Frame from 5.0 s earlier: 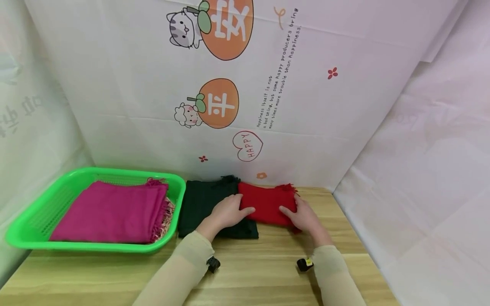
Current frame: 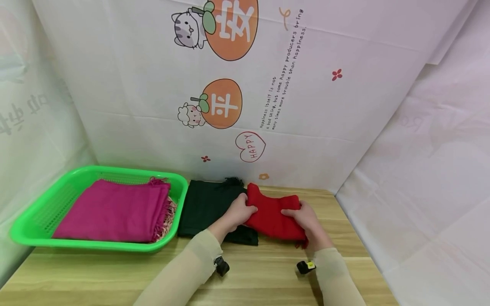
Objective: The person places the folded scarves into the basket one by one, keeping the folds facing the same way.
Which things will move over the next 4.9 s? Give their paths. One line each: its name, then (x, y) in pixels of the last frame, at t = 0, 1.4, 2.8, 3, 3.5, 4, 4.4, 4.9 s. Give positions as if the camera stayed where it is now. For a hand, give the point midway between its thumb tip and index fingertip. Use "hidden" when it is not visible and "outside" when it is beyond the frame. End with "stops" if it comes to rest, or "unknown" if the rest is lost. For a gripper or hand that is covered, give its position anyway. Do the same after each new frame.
red folded scarf: (273, 216) (261, 213) (242, 213) (238, 212) (231, 211) (219, 211) (209, 210) (196, 208)
left hand: (260, 205) (244, 200) (225, 201) (222, 201) (213, 199) (198, 197) (188, 197) (174, 196)
right hand: (291, 207) (282, 202) (269, 203) (266, 203) (260, 202) (250, 201) (241, 200) (230, 197)

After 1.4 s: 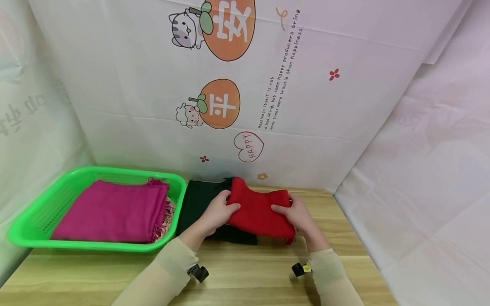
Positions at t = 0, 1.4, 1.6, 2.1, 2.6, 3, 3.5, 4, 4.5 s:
red folded scarf: (260, 212) (240, 212) (237, 212) (229, 211) (217, 211) (207, 210) (195, 208) (179, 209) (166, 207)
left hand: (243, 200) (224, 201) (220, 201) (211, 199) (197, 197) (187, 197) (173, 196) (157, 196) (144, 195)
right hand: (280, 201) (268, 203) (265, 203) (258, 201) (248, 201) (239, 200) (228, 197) (214, 198) (203, 197)

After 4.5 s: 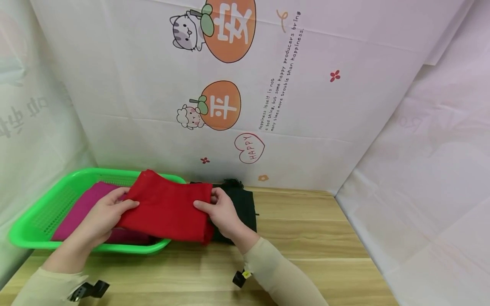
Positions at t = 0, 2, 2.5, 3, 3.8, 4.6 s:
red folded scarf: (167, 208) (121, 204) (114, 204) (112, 205) (111, 208) (112, 209)
left hand: (144, 196) (99, 195) unknown
right hand: (203, 198) (160, 195) (154, 194) (150, 194) (150, 197) (151, 200)

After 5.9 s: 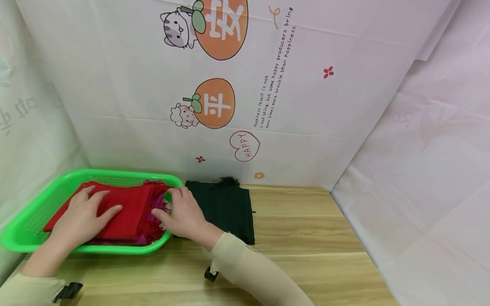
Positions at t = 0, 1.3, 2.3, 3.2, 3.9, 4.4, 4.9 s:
left hand: (118, 201) (160, 198) (195, 195) (210, 205) (210, 214) (208, 216) (210, 220)
right hand: (166, 201) (213, 198) (237, 198) (249, 199) (248, 207) (248, 210) (252, 211)

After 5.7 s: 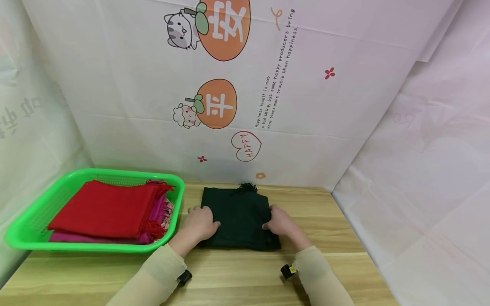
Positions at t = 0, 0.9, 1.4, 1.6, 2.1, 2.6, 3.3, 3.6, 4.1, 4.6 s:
left hand: (217, 218) (221, 222) (221, 221) (222, 218) (223, 215) (219, 210) (220, 203) (220, 201) (220, 199) (218, 196)
right hand: (271, 216) (269, 220) (263, 217) (263, 216) (264, 212) (265, 211) (262, 210) (261, 209) stops

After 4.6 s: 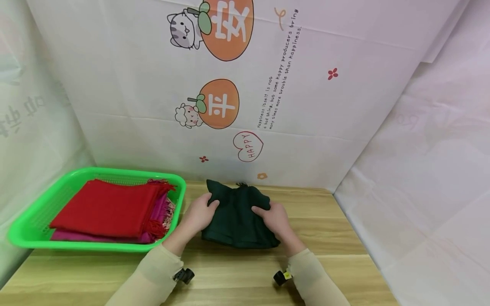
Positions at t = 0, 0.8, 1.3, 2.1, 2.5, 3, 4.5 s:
dark green folded scarf: (237, 216) (228, 215) (216, 215) (194, 212) (183, 208) (166, 206) (123, 203)
left hand: (219, 197) (209, 194) (196, 194) (175, 191) (163, 186) (146, 185) (99, 180)
right hand: (260, 207) (255, 209) (245, 210) (223, 202) (213, 199) (199, 198) (164, 193)

